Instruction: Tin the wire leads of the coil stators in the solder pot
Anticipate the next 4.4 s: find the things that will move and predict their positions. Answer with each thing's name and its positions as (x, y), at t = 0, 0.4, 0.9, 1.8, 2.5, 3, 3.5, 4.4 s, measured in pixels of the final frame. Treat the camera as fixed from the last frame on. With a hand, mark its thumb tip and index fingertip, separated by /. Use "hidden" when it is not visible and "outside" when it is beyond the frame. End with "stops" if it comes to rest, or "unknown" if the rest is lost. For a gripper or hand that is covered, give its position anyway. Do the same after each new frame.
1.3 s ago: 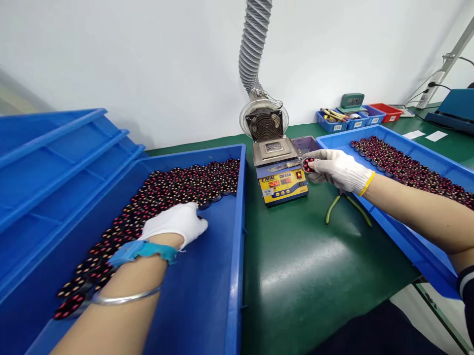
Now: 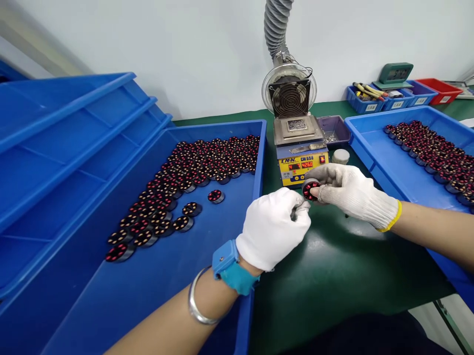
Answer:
black coil stator with red windings: (311, 189) (329, 165) (325, 164) (290, 116) (401, 139) outside hidden hidden
black coil stator with red windings: (295, 212) (295, 221) (298, 217) hidden hidden hidden hidden (217, 194)
thin flat solder scraper: (307, 148) (307, 148) (307, 148) (307, 148) (307, 148) (307, 148) (306, 148) (315, 117)
left hand: (297, 206)/(300, 209) (296, 218)/(295, 225) (303, 213)/(303, 208) (307, 221)/(301, 225) unknown
right hand: (309, 193)/(304, 180) (327, 163)/(326, 154) (323, 163)/(325, 158) (289, 111)/(291, 105) (404, 144)/(392, 135) outside (326, 162)/(318, 145) (321, 120)/(317, 115)

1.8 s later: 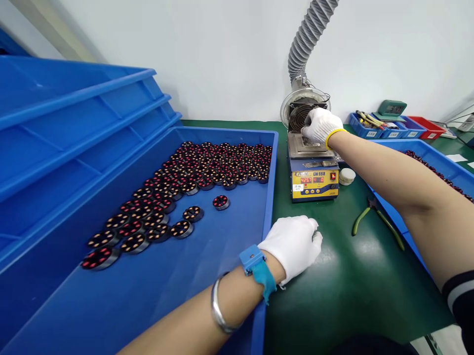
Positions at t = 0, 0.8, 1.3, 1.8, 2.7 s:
black coil stator with red windings: (306, 133) (408, 166) outside hidden hidden
thin flat solder scraper: (320, 163) (320, 163) (320, 163) (321, 164) (326, 136)
right hand: (306, 129)/(308, 124) (411, 171)/(399, 161) outside (340, 179)/(332, 162) (333, 140)/(329, 135)

